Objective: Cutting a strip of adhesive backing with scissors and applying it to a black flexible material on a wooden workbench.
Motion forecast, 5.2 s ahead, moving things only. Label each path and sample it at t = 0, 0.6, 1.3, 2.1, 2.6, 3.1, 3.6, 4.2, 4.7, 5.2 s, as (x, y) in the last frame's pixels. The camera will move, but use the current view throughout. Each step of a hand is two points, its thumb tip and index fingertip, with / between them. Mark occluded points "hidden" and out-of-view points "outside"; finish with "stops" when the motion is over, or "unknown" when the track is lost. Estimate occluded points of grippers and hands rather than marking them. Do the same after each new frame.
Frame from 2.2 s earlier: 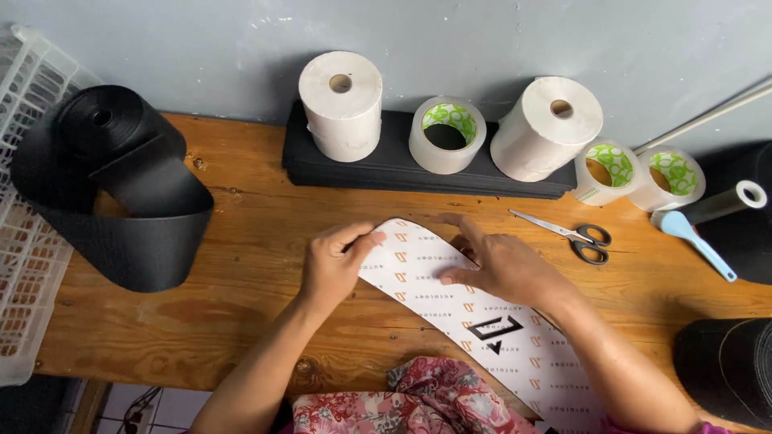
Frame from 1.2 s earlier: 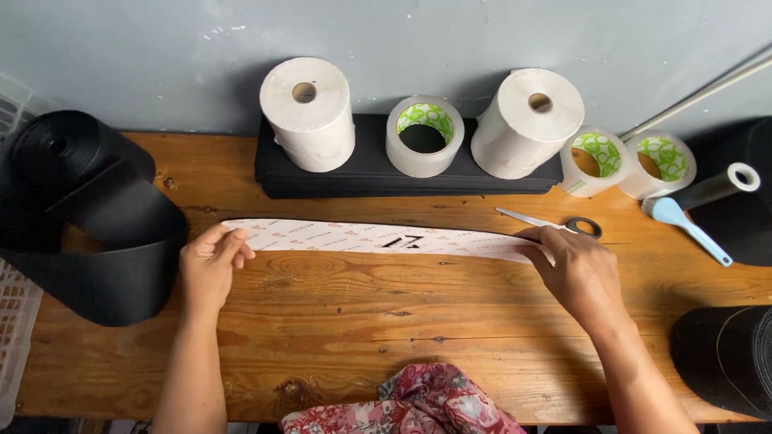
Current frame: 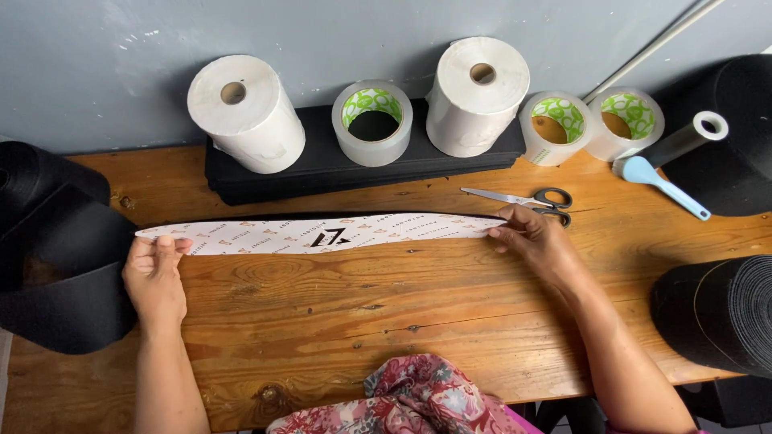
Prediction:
white logo-printed strip with black backing: (326, 233) (321, 236) (328, 228) (332, 228) (350, 225) (396, 265) (392, 270) (389, 272) stops
left hand: (164, 236)/(170, 240) (163, 235)/(164, 230) (166, 235)/(174, 242) (170, 234)/(174, 239) (187, 235)/(187, 239) (246, 268)/(236, 280) (253, 286)/(277, 253) (347, 292)/(323, 244) (396, 296)/(375, 235) (393, 297)/(375, 236)
right hand: (491, 232)/(495, 233) (487, 236)/(495, 232) (490, 228)/(506, 234) (496, 226)/(510, 236) (509, 224)/(520, 229) (550, 263)/(540, 256) (544, 268)/(544, 229) (452, 273)/(464, 233) (388, 292)/(385, 242) (468, 279)/(493, 228)

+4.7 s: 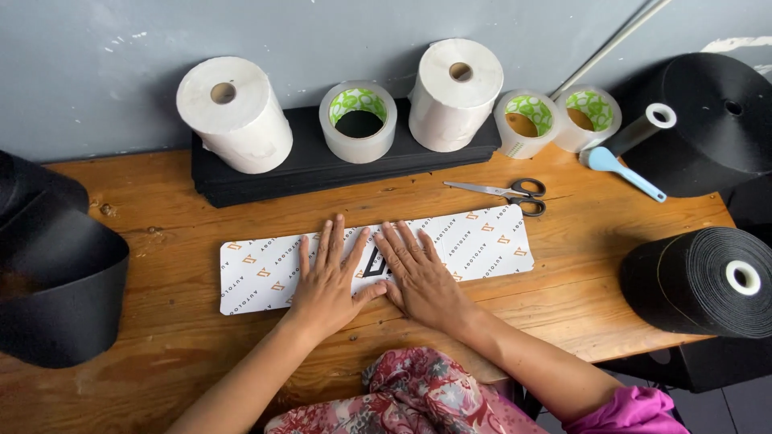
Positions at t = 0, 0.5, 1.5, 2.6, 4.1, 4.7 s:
left hand: (390, 286)/(366, 229) (387, 287)/(366, 230) (386, 289)/(365, 230) (380, 294)/(352, 235) (322, 294)/(276, 248) (304, 294)/(258, 256)
right hand: (381, 284)/(375, 235) (456, 266)/(477, 217) (451, 282)/(487, 241) (417, 267)/(420, 221) (420, 268)/(422, 222) (425, 259)/(427, 221)

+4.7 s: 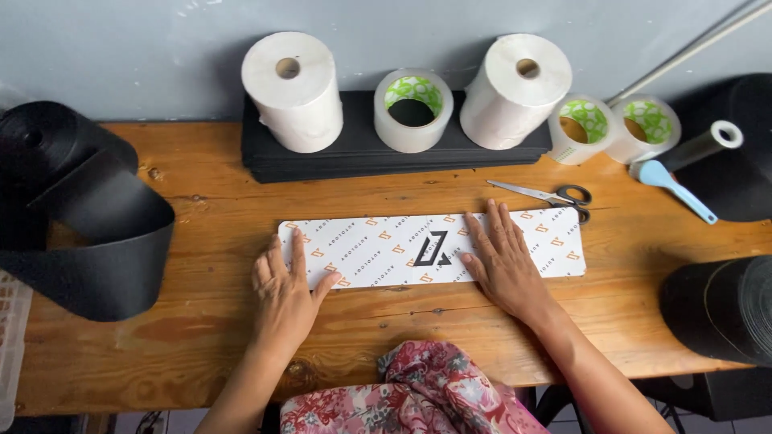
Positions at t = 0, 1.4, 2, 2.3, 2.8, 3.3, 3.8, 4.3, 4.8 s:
white logo-printed strip with black backing: (431, 250) (412, 257) stops
left hand: (339, 275)/(297, 232) (318, 289)/(275, 242) (315, 301)/(368, 251) (400, 298)/(400, 253) (397, 297)/(401, 252) (443, 325)/(440, 257) (443, 325)/(429, 252) (297, 281)/(284, 245) (267, 273)/(254, 249)
right hand: (462, 253)/(467, 215) (527, 266)/(554, 235) (525, 266)/(549, 237) (524, 268)/(547, 241) (509, 286)/(545, 252) (518, 291)/(543, 256) (427, 286)/(433, 230) stops

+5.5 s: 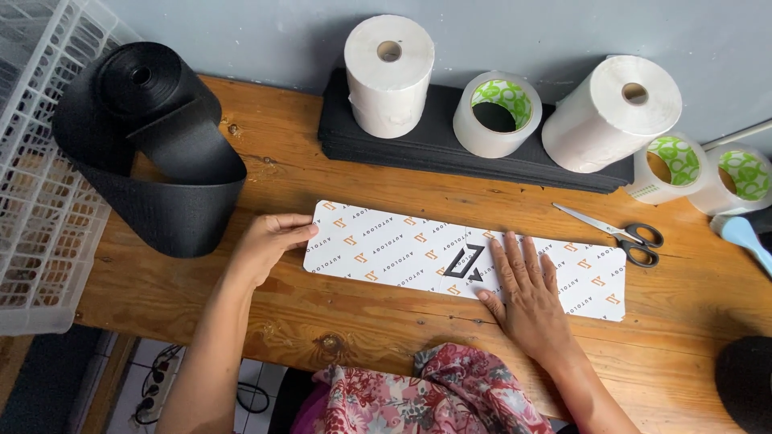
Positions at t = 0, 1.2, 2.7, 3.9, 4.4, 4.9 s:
left hand: (321, 231)/(321, 220) (316, 225)/(321, 228) (325, 228)/(321, 233) (317, 225)/(321, 225) (316, 222)/(320, 222) (311, 215)/(324, 228)
right hand: (474, 291)/(492, 240) (477, 292)/(496, 241) (535, 300)/(581, 253) stops

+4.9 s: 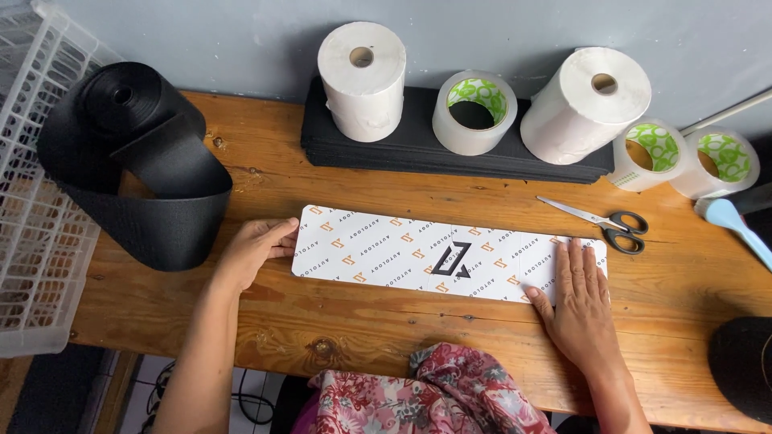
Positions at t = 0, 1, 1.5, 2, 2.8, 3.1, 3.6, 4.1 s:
left hand: (296, 221)/(310, 233) (421, 271)/(421, 228) (387, 255)/(369, 211) (327, 260)/(341, 218) (330, 249)/(296, 234) (324, 245)/(302, 229) (305, 229)/(306, 230) (308, 229)/(301, 238)

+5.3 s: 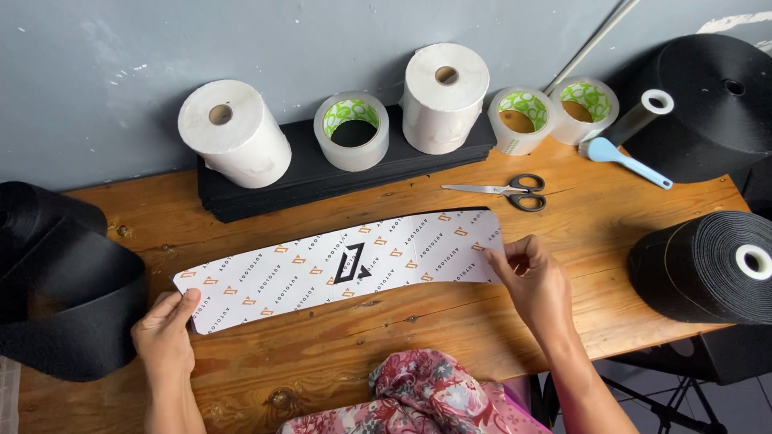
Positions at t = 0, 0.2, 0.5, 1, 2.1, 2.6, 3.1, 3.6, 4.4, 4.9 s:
white logo-printed strip with black backing: (347, 262) (347, 261) (348, 262) (349, 266) (331, 364) (415, 263) (402, 269) (401, 275) (347, 261) (346, 259)
left hand: (197, 293)/(191, 292) (199, 292)/(194, 292) (198, 291)/(194, 291) (197, 292)/(194, 291) (41, 386)/(62, 361) (262, 255)/(264, 256) (279, 252)/(283, 262) (287, 256)/(286, 255) (207, 273)/(197, 275) (206, 276)/(196, 277)
right hand: (486, 256)/(506, 266) (475, 259)/(506, 262) (474, 265)/(493, 264) (479, 271)/(529, 278) (545, 323)/(553, 328) (575, 264)/(595, 246) (419, 266)/(406, 233) (342, 272)/(316, 240) (420, 296)/(415, 243) (482, 273)/(454, 203)

